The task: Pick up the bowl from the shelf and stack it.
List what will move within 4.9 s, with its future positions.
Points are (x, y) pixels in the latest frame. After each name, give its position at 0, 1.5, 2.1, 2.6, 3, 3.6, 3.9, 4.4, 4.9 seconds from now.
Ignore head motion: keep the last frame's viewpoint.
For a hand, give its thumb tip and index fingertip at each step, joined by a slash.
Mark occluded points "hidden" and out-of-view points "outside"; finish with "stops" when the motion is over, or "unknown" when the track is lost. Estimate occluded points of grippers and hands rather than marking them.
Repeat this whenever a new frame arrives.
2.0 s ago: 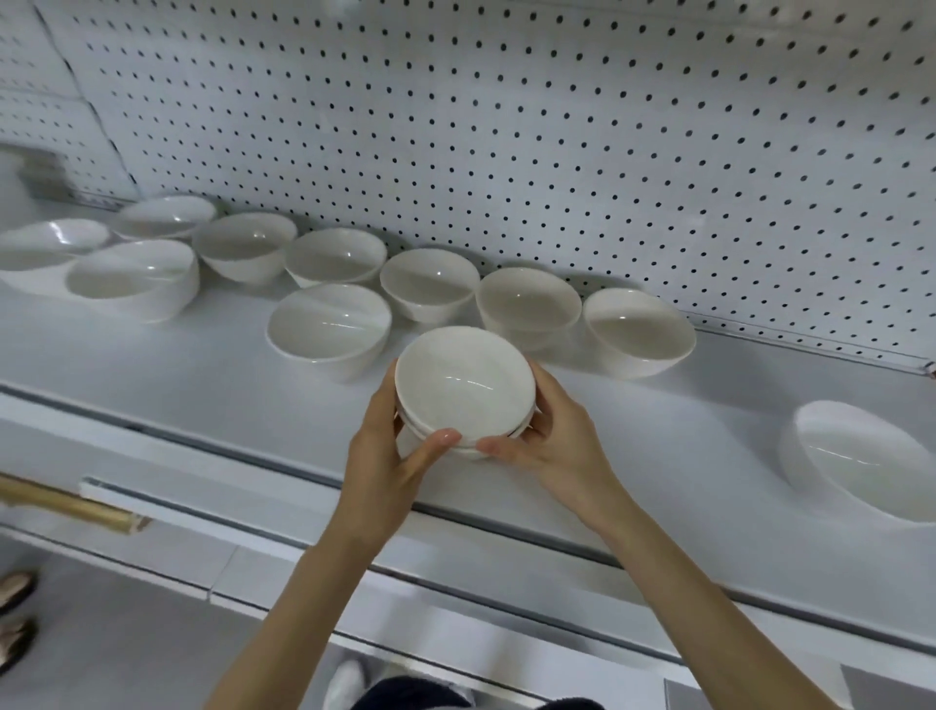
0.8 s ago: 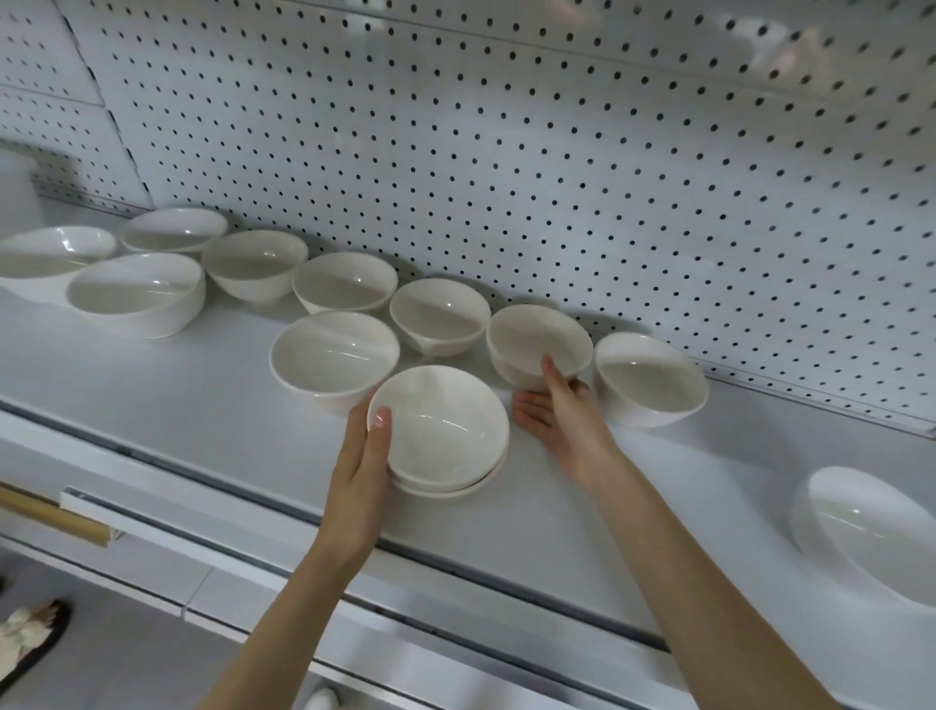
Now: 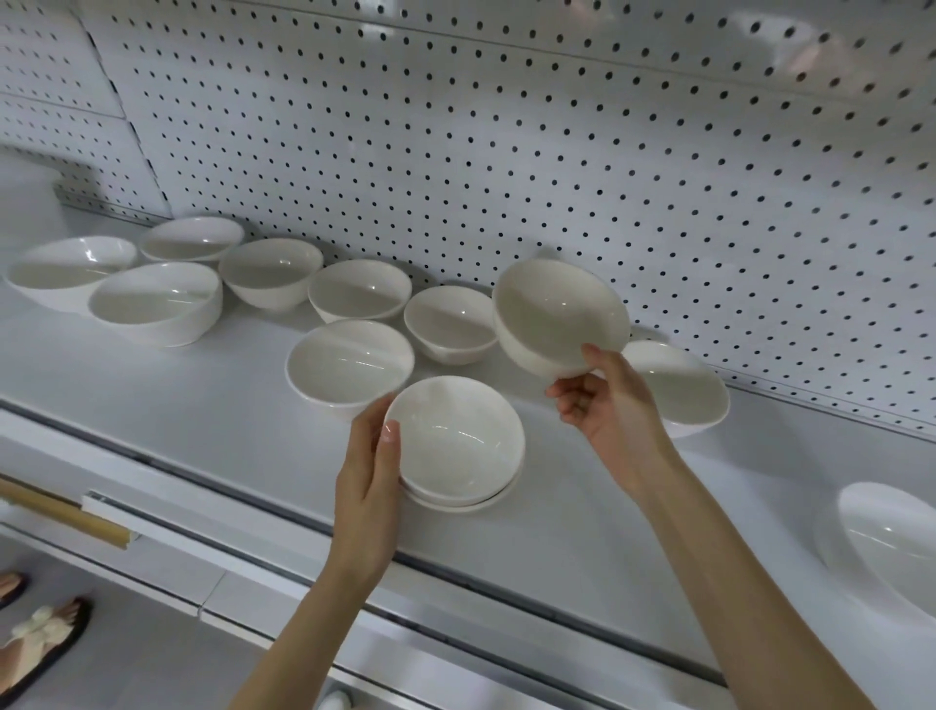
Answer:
stack of two white bowls: (453, 444) (453, 444) (453, 444) (461, 498) (450, 517) (121, 462) (91, 446) (131, 426) (146, 412)
white ceramic bowl: (560, 318) (461, 421) (461, 428) (459, 426) (433, 438) (14, 358) outside (48, 336) (63, 320)
left hand: (385, 422)/(401, 392) (390, 419)/(402, 372) (396, 423)/(407, 376) (390, 406)/(415, 376) (359, 407)/(398, 366) outside/(110, 317) outside/(96, 324) (45, 316)/(128, 307) (48, 302)/(119, 288)
right hand: (578, 349)/(565, 356) (475, 479)/(497, 367) (477, 484)/(502, 383) (494, 440)/(485, 402) (485, 462)/(482, 396) (103, 381)/(193, 335) (53, 369)/(158, 343) (102, 353)/(201, 337) (144, 353)/(217, 338)

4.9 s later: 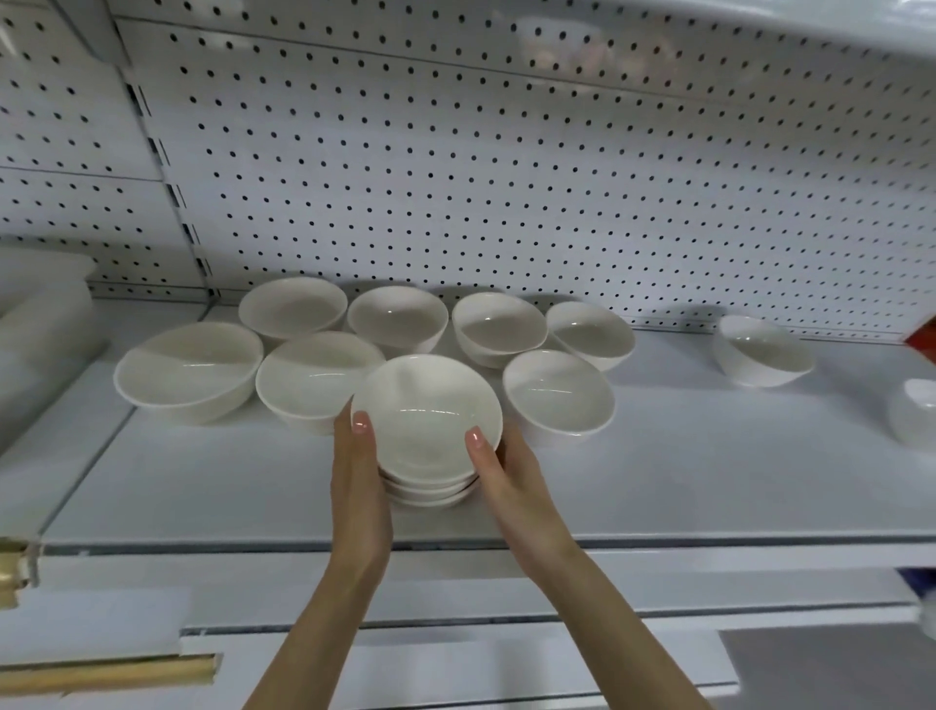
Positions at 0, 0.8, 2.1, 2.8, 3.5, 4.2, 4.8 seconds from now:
stack of two white bowls: (429, 493) (453, 483) (453, 483) (453, 483) (453, 483) (453, 483) (444, 485)
white ceramic bowl: (427, 419) (445, 428) (445, 428) (445, 428) (445, 428) (445, 428) (439, 467)
white ceramic bowl: (499, 326) (499, 326) (495, 305) (478, 337) (441, 383) (442, 397) (442, 397)
left hand: (363, 407)/(373, 374) (337, 396)/(372, 376) (348, 400)/(365, 373) (346, 397)/(374, 369) (355, 381)/(364, 338) (364, 381)/(380, 351) (367, 381)/(369, 336)
right hand: (458, 432)/(461, 400) (510, 316)/(508, 290) (514, 281)/(502, 261) (499, 301)/(489, 280) (473, 343)/(471, 323) (472, 359)/(465, 343) (477, 432)/(500, 355)

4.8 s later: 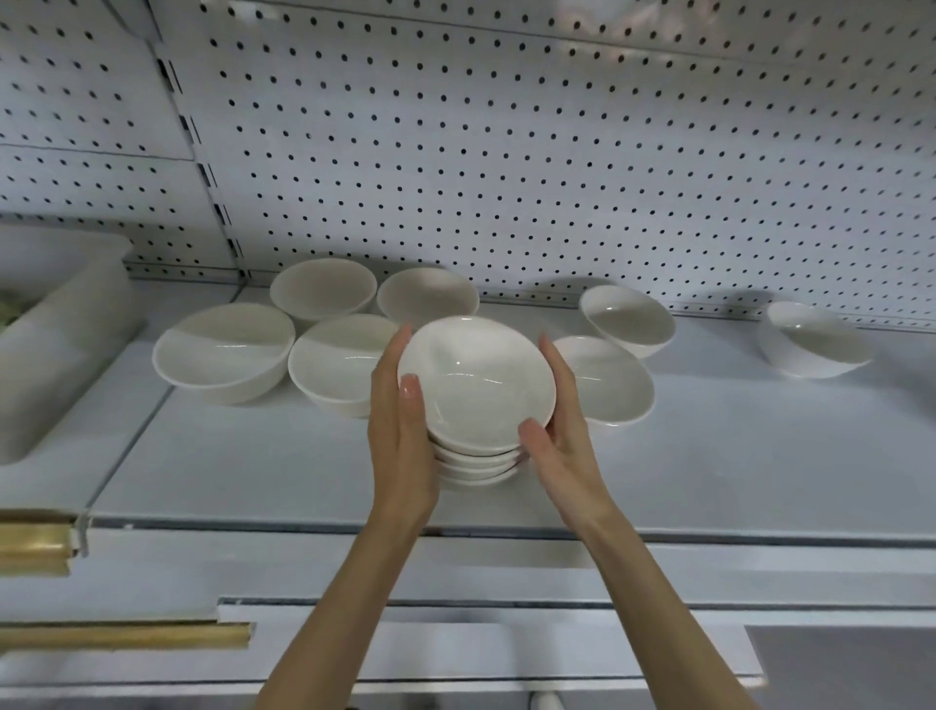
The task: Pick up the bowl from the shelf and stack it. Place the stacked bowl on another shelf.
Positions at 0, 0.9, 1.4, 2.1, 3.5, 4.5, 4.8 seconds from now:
stack of two white bowls: (477, 474) (468, 476) (488, 496) outside outside hidden outside
white ceramic bowl: (477, 458) (464, 454) (495, 472) outside hidden hidden outside
white ceramic bowl: (477, 385) (468, 382) (493, 394) outside hidden hidden hidden
left hand: (402, 367)/(403, 321) (398, 387)/(395, 353) (424, 397)/(421, 353) outside unknown
right hand: (514, 422)/(537, 341) (506, 402)/(533, 347) (531, 416)/(553, 360) outside unknown

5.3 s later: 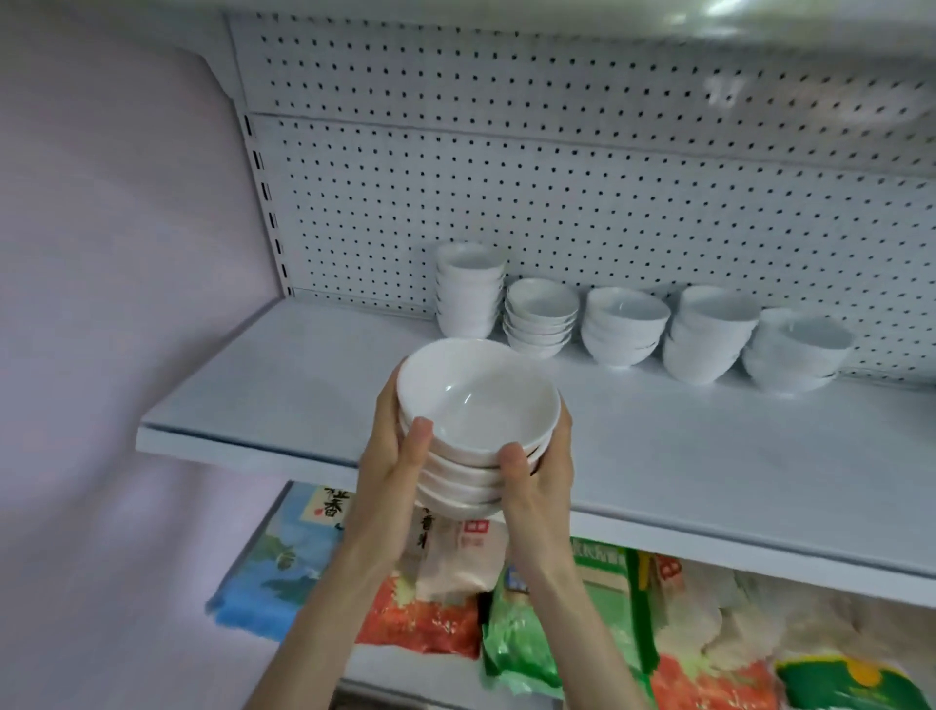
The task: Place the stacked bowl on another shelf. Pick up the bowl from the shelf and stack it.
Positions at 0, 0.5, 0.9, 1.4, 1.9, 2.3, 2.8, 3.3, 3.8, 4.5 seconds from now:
stack of two white bowls: (461, 501) (433, 415) (432, 396) (438, 375) (460, 375) (460, 375) hidden hidden hidden hidden
white ceramic bowl: (467, 474) (436, 402) (434, 384) (441, 359) (459, 359) (459, 359) hidden hidden hidden hidden
white ceramic bowl: (477, 401) (447, 354) (444, 338) (447, 318) (454, 323) (454, 323) hidden hidden hidden hidden
left hand: (431, 409)/(418, 358) (417, 346)/(412, 334) (417, 341)/(410, 321) (425, 322)/(417, 303) (394, 313)/(366, 298) outside unknown
right hand: (497, 440)/(529, 377) (455, 387)/(489, 339) (449, 367)/(482, 326) (451, 346)/(482, 310) (465, 324)/(493, 267) (157, 603)/(61, 478) unknown

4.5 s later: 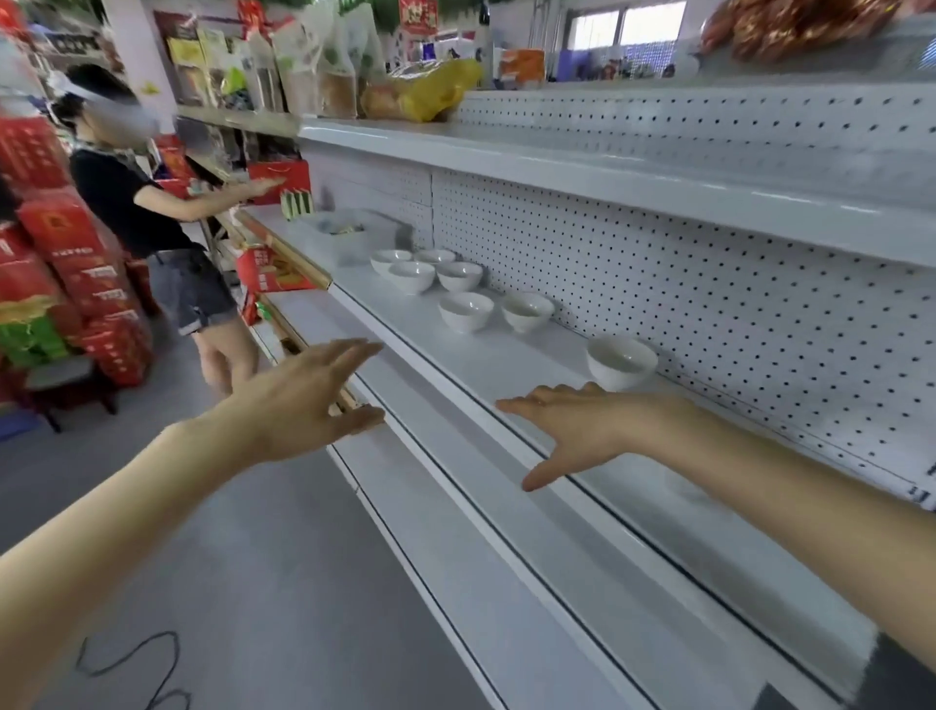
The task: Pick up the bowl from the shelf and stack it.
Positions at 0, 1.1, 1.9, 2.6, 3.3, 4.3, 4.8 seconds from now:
white ceramic bowl: (412, 275) (412, 275) (412, 272) (389, 265) (395, 271) (364, 248) (364, 248)
white ceramic bowl: (459, 275) (459, 275) (459, 275) (459, 275) (460, 273) (408, 250) (398, 262)
left hand: (390, 413)/(387, 335) (374, 260)/(393, 246) (374, 258)/(399, 258) (379, 268)/(401, 259) (381, 290)/(403, 263) (381, 253)/(405, 238) (378, 269)/(399, 254)
right hand: (517, 481)/(493, 391) (412, 273)/(431, 259) (415, 276)/(422, 283) (423, 268)/(445, 276) (454, 270)/(457, 279) (409, 255)/(422, 251) (384, 270)/(412, 256)

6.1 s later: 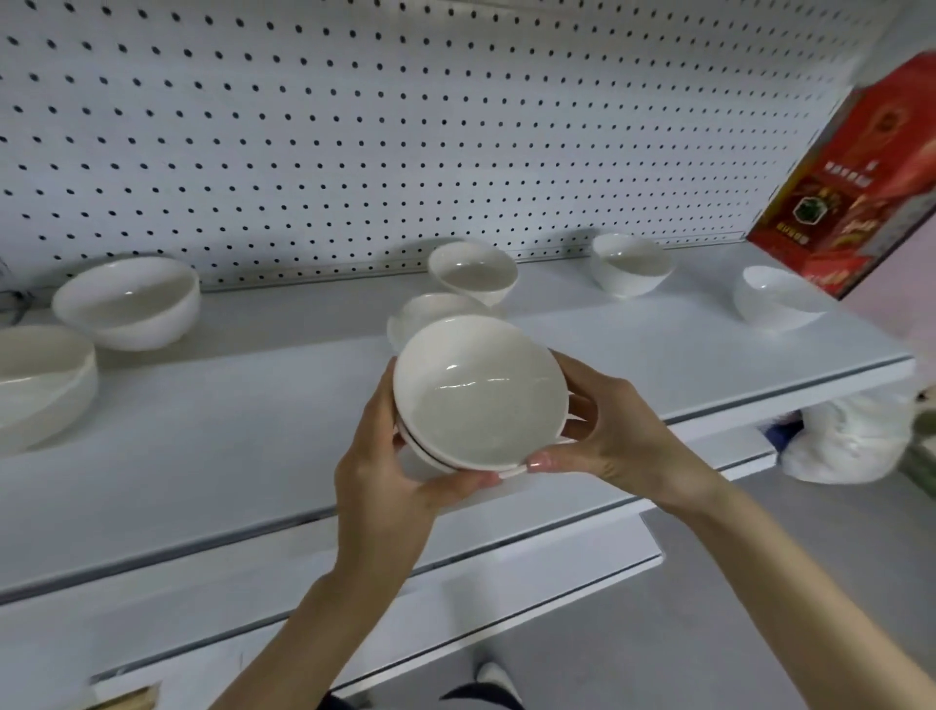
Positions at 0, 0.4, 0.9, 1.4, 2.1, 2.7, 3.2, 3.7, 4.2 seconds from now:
white ceramic bowl: (446, 466) (585, 431) (592, 398) (579, 387) (584, 381) stops
white ceramic bowl: (480, 392) (607, 373) (601, 344) (594, 334) (601, 337) stops
white ceramic bowl: (429, 315) (429, 315) (429, 315) (429, 315) (429, 315) (450, 334) (465, 284) (606, 264) (614, 303)
left hand: (507, 480)/(414, 360) (632, 440)/(551, 349) (626, 395)/(564, 333) (623, 374)/(545, 323) (527, 342)/(481, 329) (461, 337)/(393, 322) (480, 288)/(390, 271) (624, 268)/(563, 237) (638, 324)/(559, 277)
right hand: (510, 469)/(510, 353) (634, 433)/(628, 345) (628, 389)/(605, 324) (618, 377)/(600, 305) (607, 292)/(594, 258) (482, 307)/(528, 303) (511, 269)/(524, 285) (656, 306)/(636, 245) (659, 333)/(642, 272)

